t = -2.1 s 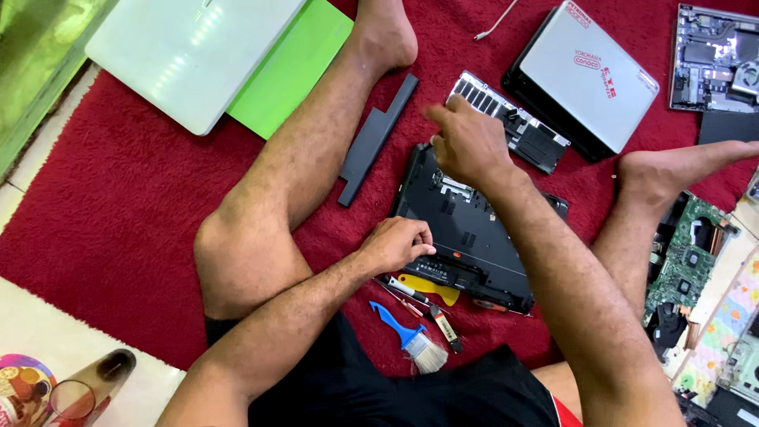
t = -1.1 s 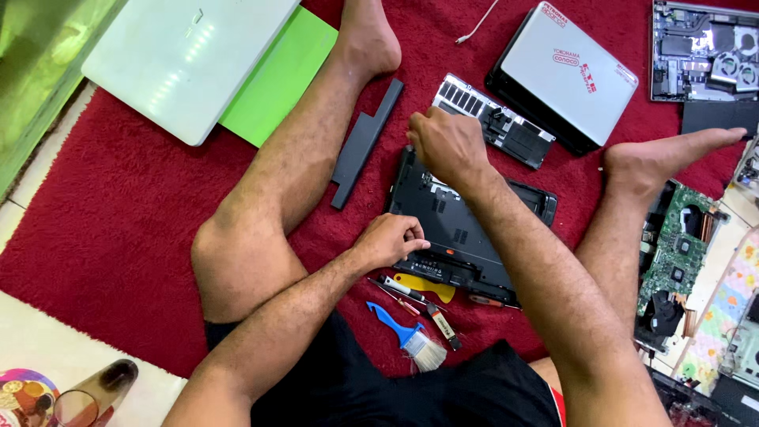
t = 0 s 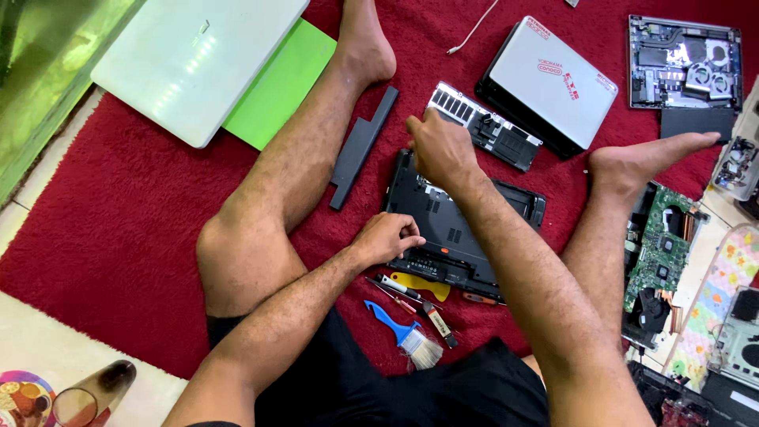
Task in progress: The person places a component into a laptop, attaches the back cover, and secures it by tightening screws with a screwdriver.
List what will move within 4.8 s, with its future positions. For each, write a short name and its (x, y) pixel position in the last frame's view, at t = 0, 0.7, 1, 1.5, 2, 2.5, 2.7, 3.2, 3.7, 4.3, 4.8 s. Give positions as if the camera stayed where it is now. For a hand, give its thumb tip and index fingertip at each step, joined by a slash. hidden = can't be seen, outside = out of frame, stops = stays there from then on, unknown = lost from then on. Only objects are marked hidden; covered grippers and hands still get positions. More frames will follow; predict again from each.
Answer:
silver and black precision screwdriver: (409, 147) (521, 254) (556, 263) (594, 218) (590, 200) (589, 201) (592, 200) (579, 204) stops
long black laptop battery: (362, 147) (362, 147) (362, 147) (362, 147) (362, 147) (362, 147) (362, 147) (367, 138) (368, 142) (403, 135) (459, 275)
left hand: (421, 244)/(419, 242) (468, 244)/(468, 239) (503, 246)/(503, 244) (547, 219)/(549, 214) (539, 215)/(543, 201) (481, 196)/(482, 183) (380, 170)/(382, 162) (361, 183)/(358, 158) (367, 171)/(365, 145) (398, 173)/(383, 124) (452, 287)/(479, 267)
right hand: (416, 143)/(415, 135) (524, 255)/(529, 246) (559, 264)/(564, 256) (598, 220)/(598, 211) (585, 200)/(584, 198) (576, 206)/(580, 178) (575, 200)/(581, 181) (582, 207)/(580, 168) (578, 187)/(576, 177) (568, 200)/(581, 163) (570, 202)/(575, 175)

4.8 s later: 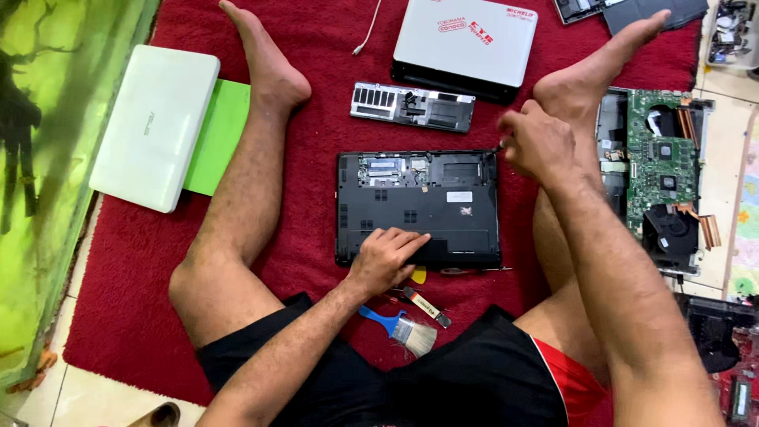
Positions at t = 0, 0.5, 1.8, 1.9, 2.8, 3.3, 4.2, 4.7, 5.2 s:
silver and black precision screwdriver: (504, 144) (502, 147) (497, 191) (519, 176) (520, 183) stops
small black laptop component: (413, 102) (413, 102) (413, 102) (413, 102) (414, 115) (434, 172) stops
left hand: (412, 265)/(426, 238) (411, 268)/(421, 245) (323, 208)/(327, 199) (320, 210)/(321, 197) (345, 178)/(344, 166) (427, 180)/(429, 162) (425, 179)/(424, 178) stops
right hand: (505, 144)/(499, 116) (501, 141)/(499, 123) (509, 209)/(515, 189) (519, 196)/(524, 180) (413, 124)/(418, 117) (444, 179)/(441, 177) stops

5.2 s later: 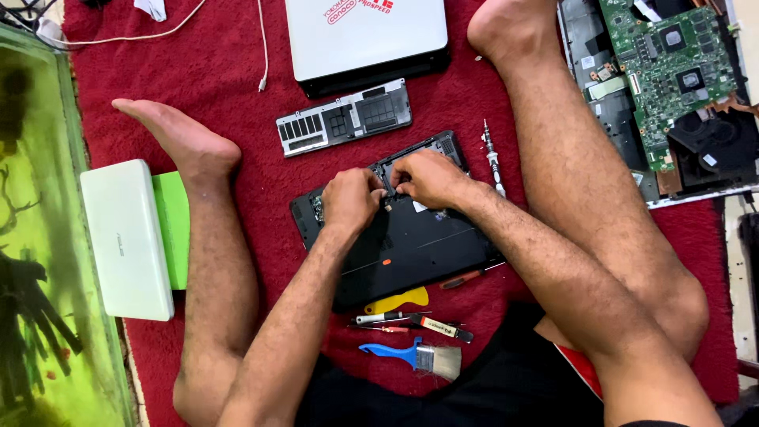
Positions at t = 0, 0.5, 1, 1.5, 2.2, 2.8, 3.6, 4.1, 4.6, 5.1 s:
silver and black precision screwdriver: (492, 158) (492, 158) (492, 158) (492, 158) (492, 158) (492, 158) (492, 158) (491, 137) (484, 149) (468, 154)
laptop back cover panel, black with silver underside: (344, 119) (344, 119) (344, 122) (377, 195) (374, 187) (376, 186) (383, 182) stops
left hand: (381, 192)/(380, 189) (380, 202)/(380, 195) (369, 208)/(369, 201) (319, 210)/(305, 195) (384, 206)/(358, 175) (378, 208)/(355, 178) (373, 195)/(361, 169) (369, 256)/(353, 225) (311, 269)/(306, 262) (290, 268)/(296, 269)
right hand: (398, 189)/(397, 187) (400, 186)/(395, 176) (380, 135)/(360, 116) (404, 222)/(379, 167) (411, 201)/(381, 158) (409, 203)/(381, 163) (419, 176)/(405, 141) (492, 181)/(492, 137) (496, 167)/(493, 141) (481, 169)/(485, 145)

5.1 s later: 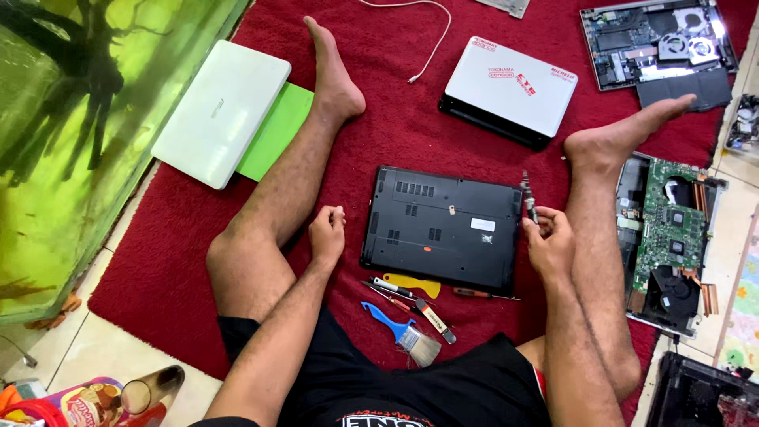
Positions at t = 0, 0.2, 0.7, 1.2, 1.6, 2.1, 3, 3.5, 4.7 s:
silver and black precision screwdriver: (529, 204) (483, 204) (462, 180) (472, 145) (471, 141) (456, 132) (445, 151) (450, 154) (451, 164)
left hand: (341, 208)/(343, 213) (382, 208)/(380, 209) (434, 196)/(436, 194) (450, 177)/(452, 175) (453, 178)/(455, 176) (458, 192)/(461, 177) (355, 212)/(356, 206) (351, 196)/(350, 199) (416, 204)/(412, 203)
right hand: (526, 221)/(537, 208) (492, 218)/(498, 202) (479, 206)/(479, 194) (488, 183)/(487, 176) (489, 170)/(489, 166) (475, 164)/(478, 168) (471, 170)/(462, 144) (471, 165)/(472, 153) (495, 156)/(504, 153)

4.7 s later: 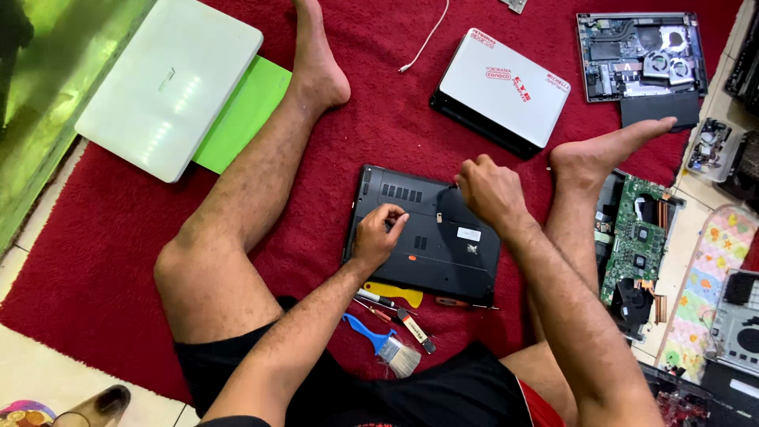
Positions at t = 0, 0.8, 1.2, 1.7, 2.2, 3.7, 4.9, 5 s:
silver and black precision screwdriver: (457, 185) (457, 186) (458, 185) (459, 183) (456, 183) (459, 186) (425, 201) (424, 203)
right hand: (490, 169)/(499, 166) (464, 177)/(476, 178) (461, 180)/(466, 168) (462, 180)/(470, 179) (456, 179)/(469, 179) (466, 187)/(473, 182) (429, 202)/(432, 194) (430, 205)/(430, 195)

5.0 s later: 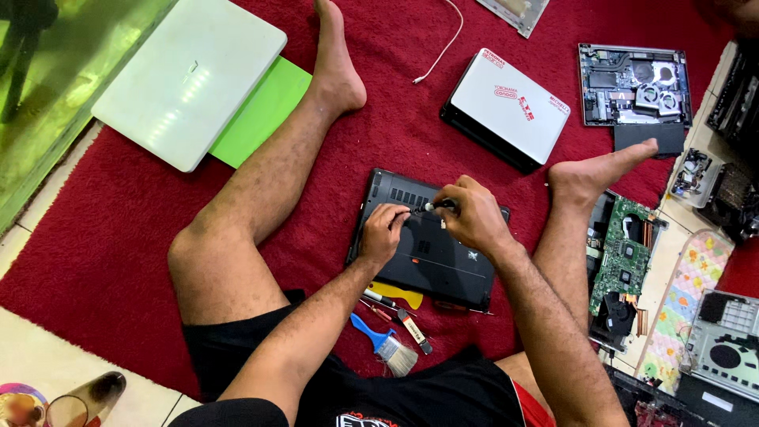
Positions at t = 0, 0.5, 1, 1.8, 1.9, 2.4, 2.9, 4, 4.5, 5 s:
silver and black precision screwdriver: (431, 208) (428, 205) (427, 207) (412, 209) (412, 209) (414, 207) (414, 203) (413, 214) stops
left hand: (406, 211)/(408, 209) (404, 209)/(406, 210) (405, 210)/(407, 210) (408, 217)/(408, 209) (408, 218)/(409, 210) (410, 218)/(409, 205) (416, 205)/(413, 193) (386, 227)/(392, 226) (428, 238)/(424, 243) (430, 242)/(423, 248)
right hand: (437, 210)/(438, 200) (434, 208)/(434, 201) (433, 209)/(433, 202) (422, 206)/(422, 210) (422, 208)/(419, 209) (416, 207)/(420, 198) (419, 203)/(420, 200) (418, 200)/(420, 196) (414, 203)/(415, 197) (419, 212)/(403, 180)

